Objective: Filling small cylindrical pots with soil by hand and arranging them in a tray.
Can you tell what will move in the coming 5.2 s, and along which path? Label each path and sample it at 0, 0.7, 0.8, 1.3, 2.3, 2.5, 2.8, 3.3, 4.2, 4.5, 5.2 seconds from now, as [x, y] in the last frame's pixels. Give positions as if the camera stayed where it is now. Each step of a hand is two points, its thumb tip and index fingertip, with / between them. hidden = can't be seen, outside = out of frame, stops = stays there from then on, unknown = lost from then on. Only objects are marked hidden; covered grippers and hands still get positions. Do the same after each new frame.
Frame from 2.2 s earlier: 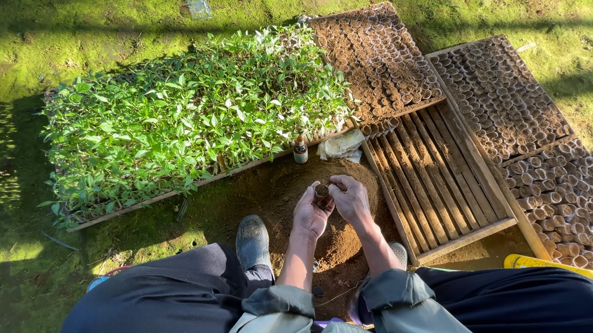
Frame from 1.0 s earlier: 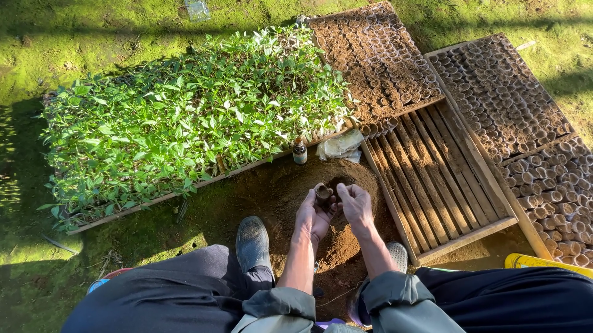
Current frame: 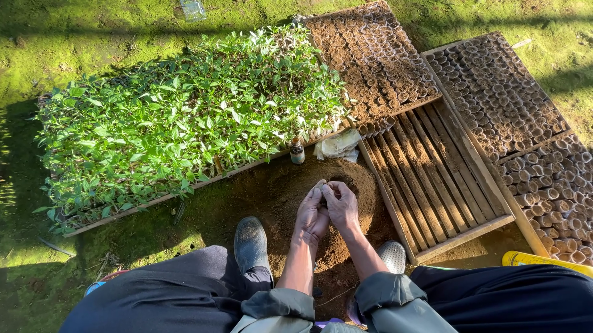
small cylindrical plastic pot: [323, 195] [323, 192] [324, 192] [322, 189] [324, 190] [333, 185] [369, 164] [406, 123] [396, 117] stops
left hand: [318, 189]/[322, 181] [313, 186]/[319, 179] [314, 186]/[320, 179] [310, 184]/[317, 178] [314, 180]/[323, 172] [325, 172]/[335, 167] [373, 154]/[373, 153] [421, 112]/[408, 117] [391, 143]/[391, 144] [350, 152]/[353, 155] [331, 161]/[333, 162]
right hand: [320, 185]/[322, 187] [327, 183]/[330, 180] [327, 181]/[327, 177] [335, 182]/[333, 189] [325, 188]/[328, 187] [339, 181]/[338, 175] [377, 159]/[376, 156] [412, 113]/[410, 111] [400, 124]/[401, 123] [366, 141]/[366, 142] [358, 132]/[357, 135]

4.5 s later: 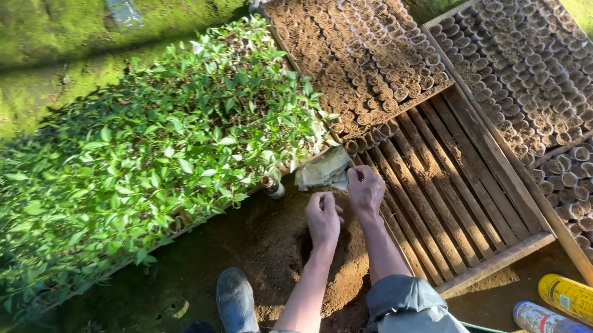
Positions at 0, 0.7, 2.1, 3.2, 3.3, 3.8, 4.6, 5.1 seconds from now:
small cylindrical plastic pot: hidden [333, 167] [301, 248] [307, 249] [306, 248] [306, 253] [303, 246] [296, 245]
left hand: [330, 198]/[335, 198] [308, 211]/[312, 209] [291, 237]/[297, 241] [301, 258]/[304, 257] [300, 257]/[302, 255] [305, 251]/[300, 241] [306, 253]/[306, 255] [294, 249]/[294, 250]
right hand: [352, 172]/[353, 172] [337, 171]/[337, 173] [303, 258]/[302, 258] [313, 247]/[311, 255] [310, 249]/[310, 258] [307, 253]/[310, 263] [309, 251]/[310, 251] [302, 246]/[305, 248]

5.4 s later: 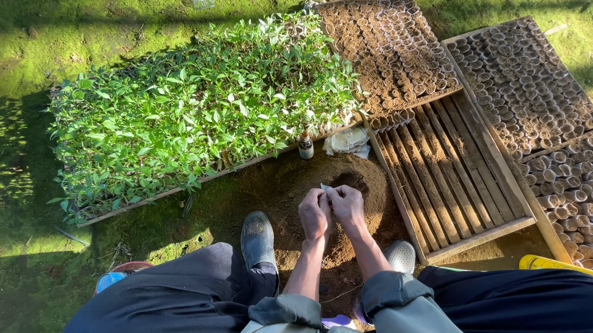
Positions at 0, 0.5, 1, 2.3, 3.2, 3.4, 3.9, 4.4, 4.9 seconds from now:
small cylindrical plastic pot: [326, 191] [325, 195] [319, 192] [327, 194] [335, 202] [334, 201] [329, 200] [327, 199] [317, 198]
left hand: [327, 192]/[329, 196] [324, 195]/[325, 196] [312, 195]/[313, 195] [330, 196]/[330, 199] [332, 201]/[333, 199] [327, 202]/[327, 200] [322, 195]/[325, 193] [320, 191]/[323, 187] [309, 189]/[315, 184]
right hand: [328, 190]/[328, 196] [331, 199]/[327, 197] [325, 208]/[323, 192] [338, 197]/[331, 190] [341, 209]/[337, 206] [340, 208]/[337, 205] [340, 209]/[337, 205] [332, 208]/[332, 207] [329, 209]/[322, 190]

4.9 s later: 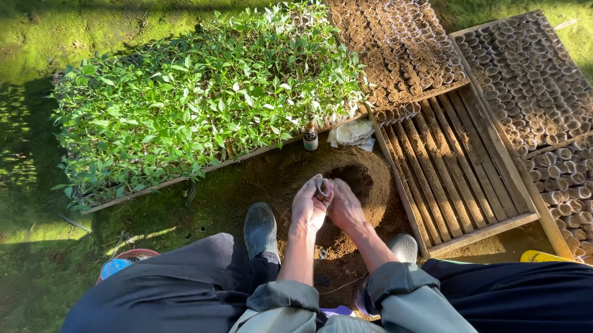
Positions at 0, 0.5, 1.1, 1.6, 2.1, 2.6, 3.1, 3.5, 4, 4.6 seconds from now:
right hand: [332, 199]/[326, 180] [338, 206]/[334, 203] [340, 185]/[334, 182] [340, 187]/[334, 183] [336, 200]/[330, 197] [335, 193]/[335, 191] [336, 212]/[333, 199] [335, 212]/[334, 206] [341, 183]/[339, 182] [335, 181]/[331, 176]

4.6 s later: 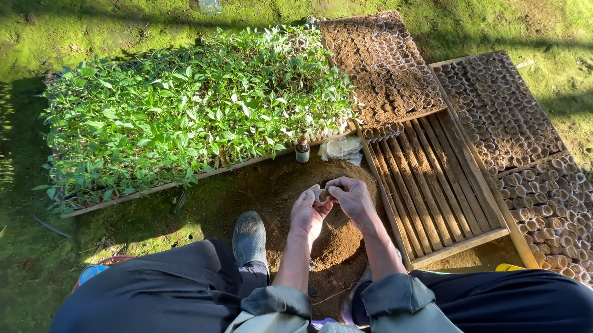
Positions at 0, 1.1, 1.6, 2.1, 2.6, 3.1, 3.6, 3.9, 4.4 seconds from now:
right hand: [330, 188]/[325, 184] [334, 196]/[325, 190] [325, 204]/[321, 200] [332, 199]/[331, 191] [326, 219]/[324, 216] [326, 194]/[331, 202] [330, 194]/[324, 189] [332, 195]/[322, 189] [325, 191]/[330, 186]

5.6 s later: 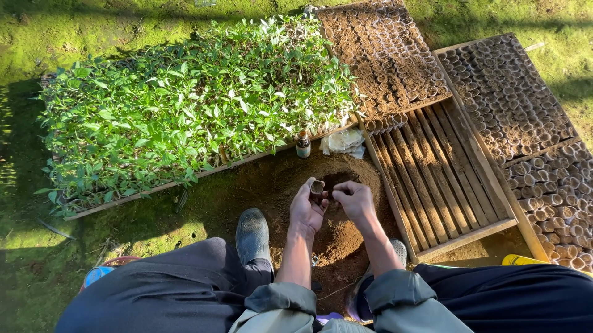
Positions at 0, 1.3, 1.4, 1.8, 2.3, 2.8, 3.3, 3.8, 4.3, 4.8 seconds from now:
small cylindrical plastic pot: [317, 190] [322, 193] [322, 193] [316, 190] [314, 190] [318, 190] [322, 190] [384, 154] [428, 118] [413, 109]
left hand: [304, 184]/[312, 179] [312, 185]/[318, 178] [312, 186]/[318, 178] [303, 186]/[309, 181] [300, 184]/[309, 181] [305, 184]/[311, 180] [309, 184]/[317, 178] [388, 153]/[376, 148] [408, 135]/[413, 132] [408, 128]/[411, 127]
right hand: [334, 195]/[333, 191] [321, 185]/[323, 185] [319, 185]/[321, 186] [331, 197]/[335, 191] [328, 216]/[326, 215] [327, 184]/[327, 181] [323, 186]/[329, 183] [387, 153]/[387, 150] [428, 116]/[428, 114] [412, 106]/[412, 104]

